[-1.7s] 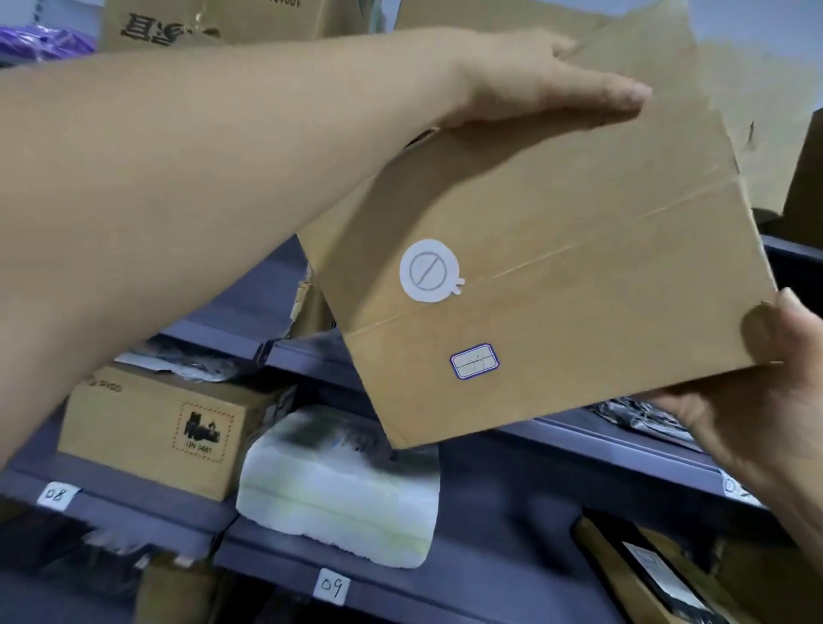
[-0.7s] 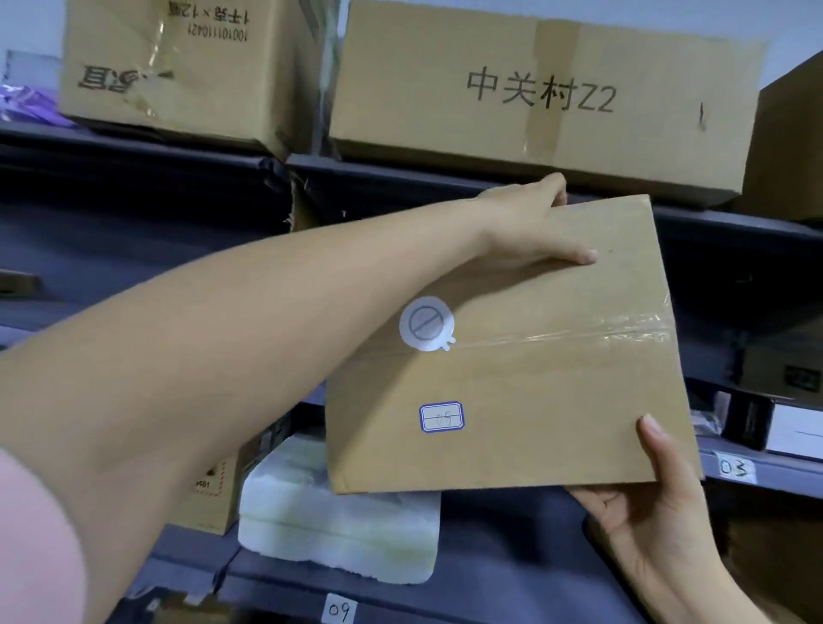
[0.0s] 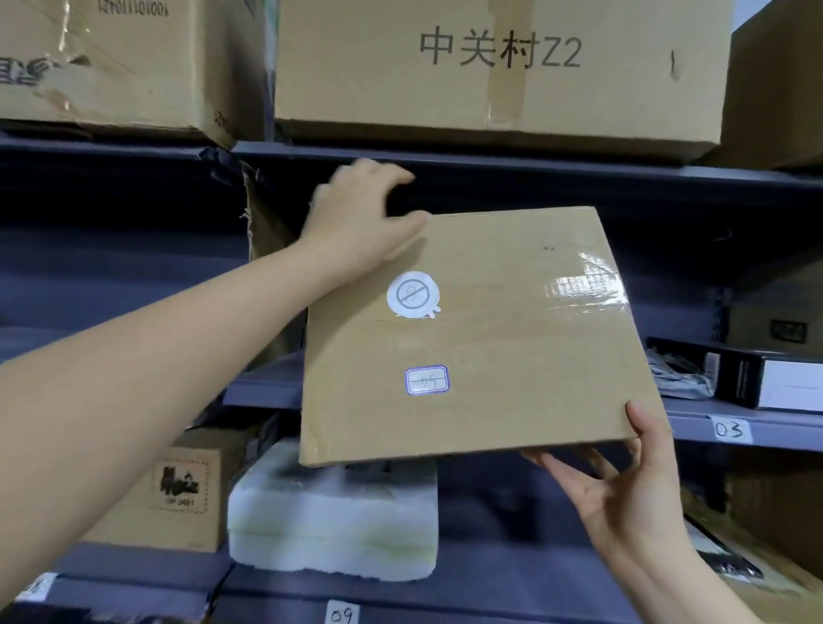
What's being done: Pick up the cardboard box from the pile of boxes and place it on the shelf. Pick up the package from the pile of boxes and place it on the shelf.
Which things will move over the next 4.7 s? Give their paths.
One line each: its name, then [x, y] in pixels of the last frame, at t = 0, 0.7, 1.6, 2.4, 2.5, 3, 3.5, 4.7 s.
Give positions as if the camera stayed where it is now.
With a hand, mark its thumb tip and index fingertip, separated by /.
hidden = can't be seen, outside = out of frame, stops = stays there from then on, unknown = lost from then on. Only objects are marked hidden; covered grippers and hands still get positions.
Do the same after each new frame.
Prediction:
brown PICO cardboard box: [476, 337] [476, 345] [493, 269] outside outside outside outside [97, 304]
left hand: [430, 219]/[407, 178] [357, 333]/[343, 321] [297, 282]/[297, 252] outside outside outside outside [42, 244]/[59, 265]
right hand: [620, 400]/[596, 382] [579, 320]/[594, 302] [677, 228]/[696, 203] outside/[467, 616] [411, 599]/[437, 575] [105, 395]/[121, 409] [19, 252]/[16, 270] [212, 261]/[201, 271]

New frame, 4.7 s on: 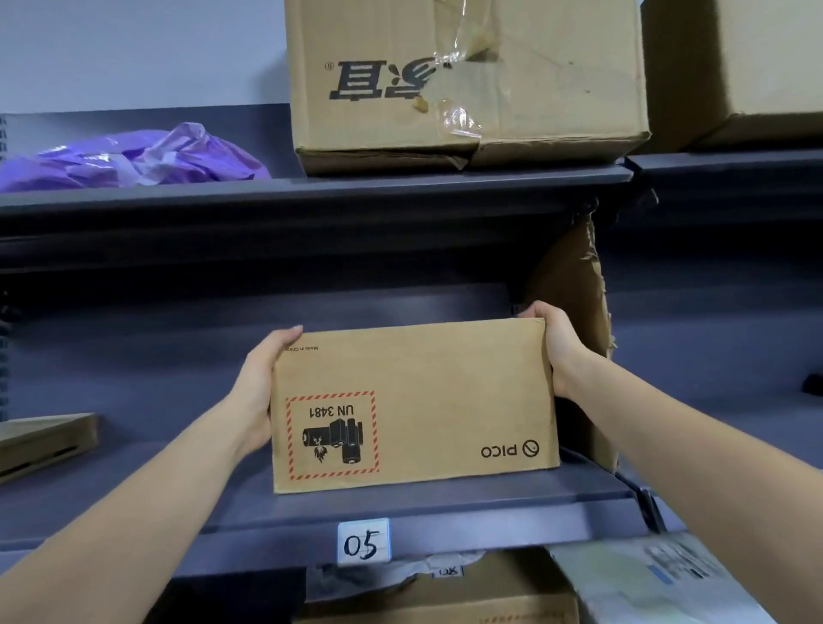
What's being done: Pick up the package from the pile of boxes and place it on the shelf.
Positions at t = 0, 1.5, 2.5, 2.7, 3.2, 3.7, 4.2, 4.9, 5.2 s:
brown PICO cardboard box: [414, 404] [441, 409] hidden hidden hidden hidden hidden hidden hidden
left hand: [303, 328]/[329, 354] outside unknown
right hand: [519, 321]/[517, 335] outside unknown

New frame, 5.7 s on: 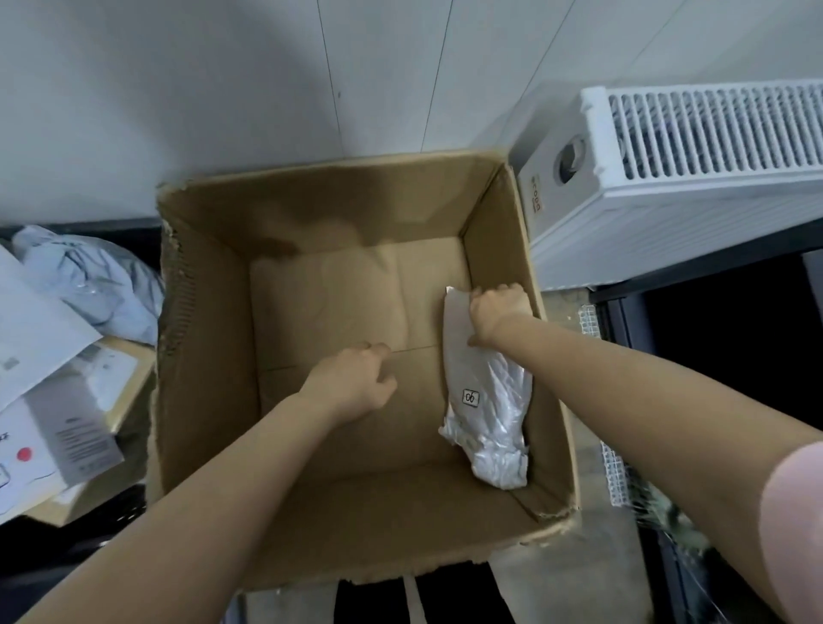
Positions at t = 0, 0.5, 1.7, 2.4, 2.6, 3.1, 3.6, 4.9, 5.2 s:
left hand: [394, 373]/[388, 348] [402, 393]/[390, 352] unknown
right hand: [473, 330]/[475, 283] [476, 348]/[477, 338] unknown

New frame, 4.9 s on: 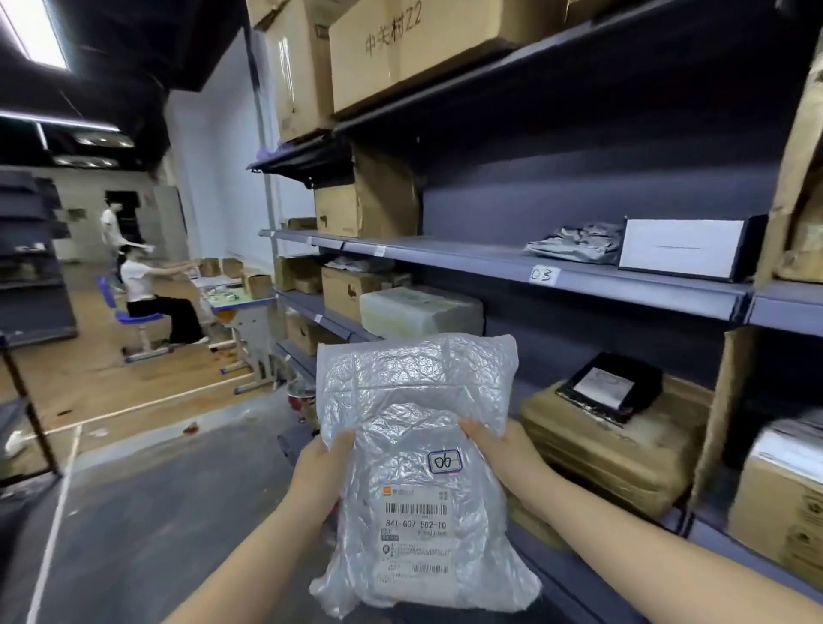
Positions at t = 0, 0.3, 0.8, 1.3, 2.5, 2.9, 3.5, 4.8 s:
grey plastic mailer bag marked 06: [418, 470] [353, 461] [323, 425] [296, 356] [239, 257] [251, 223] [280, 206] [302, 225]
left hand: [356, 425]/[361, 439] [302, 422]/[302, 442] [289, 382]/[286, 393] [259, 322]/[254, 331] [223, 256]/[222, 253] [239, 216]/[238, 225] [273, 197]/[272, 199] [302, 220]/[308, 225]
right hand: [461, 419]/[457, 419] [387, 418]/[384, 419] [349, 389]/[350, 393] [313, 327]/[313, 332] [251, 241]/[254, 242] [260, 212]/[270, 215] [292, 199]/[299, 204] [308, 220]/[308, 224]

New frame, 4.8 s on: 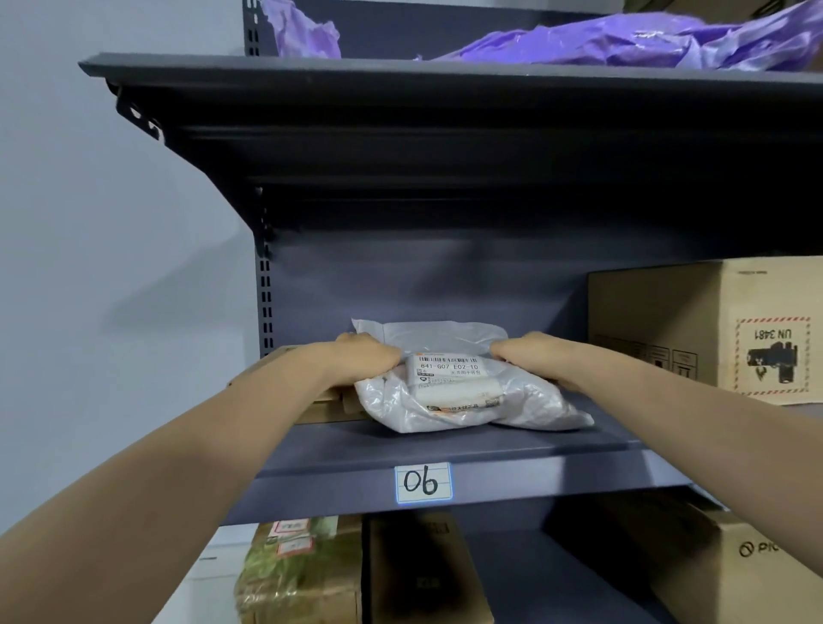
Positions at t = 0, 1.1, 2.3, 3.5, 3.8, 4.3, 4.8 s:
grey plastic mailer bag marked 06: [457, 380] [490, 396] hidden hidden hidden hidden hidden
left hand: [397, 357]/[377, 372] [591, 307]/[570, 316] unknown
right hand: [494, 357]/[502, 372] [680, 308]/[674, 290] unknown

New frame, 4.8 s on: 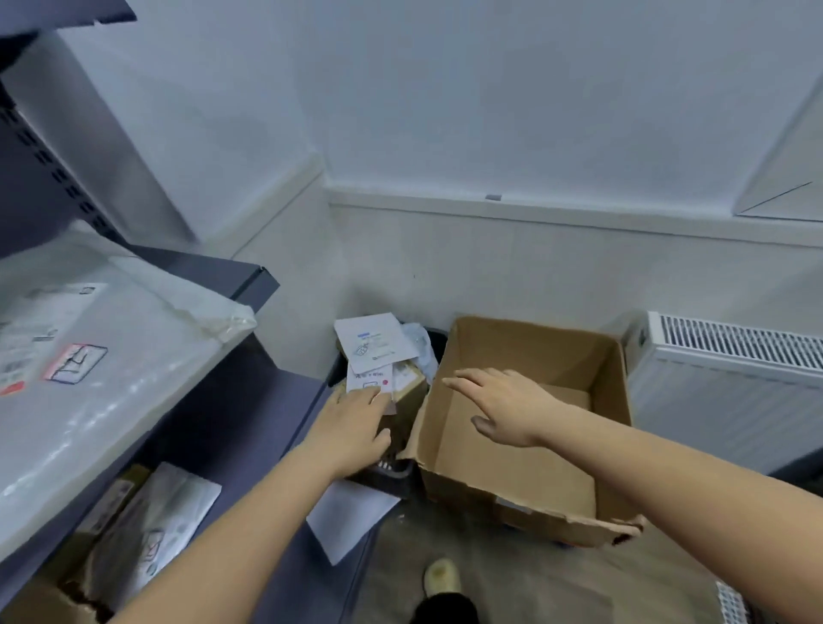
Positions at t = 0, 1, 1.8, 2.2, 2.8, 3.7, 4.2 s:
flat white padded envelope marked 05: [374, 341] [373, 342] [391, 327] [389, 283] [377, 215] outside hidden
left hand: [388, 424]/[389, 397] [362, 345]/[351, 348] [369, 340]/[369, 336] [358, 298]/[361, 292] [360, 259]/[365, 253] unknown
right hand: [469, 411]/[440, 370] [401, 344]/[407, 336] [419, 318]/[416, 320] [423, 275]/[420, 279] [438, 200]/[450, 223] outside unknown

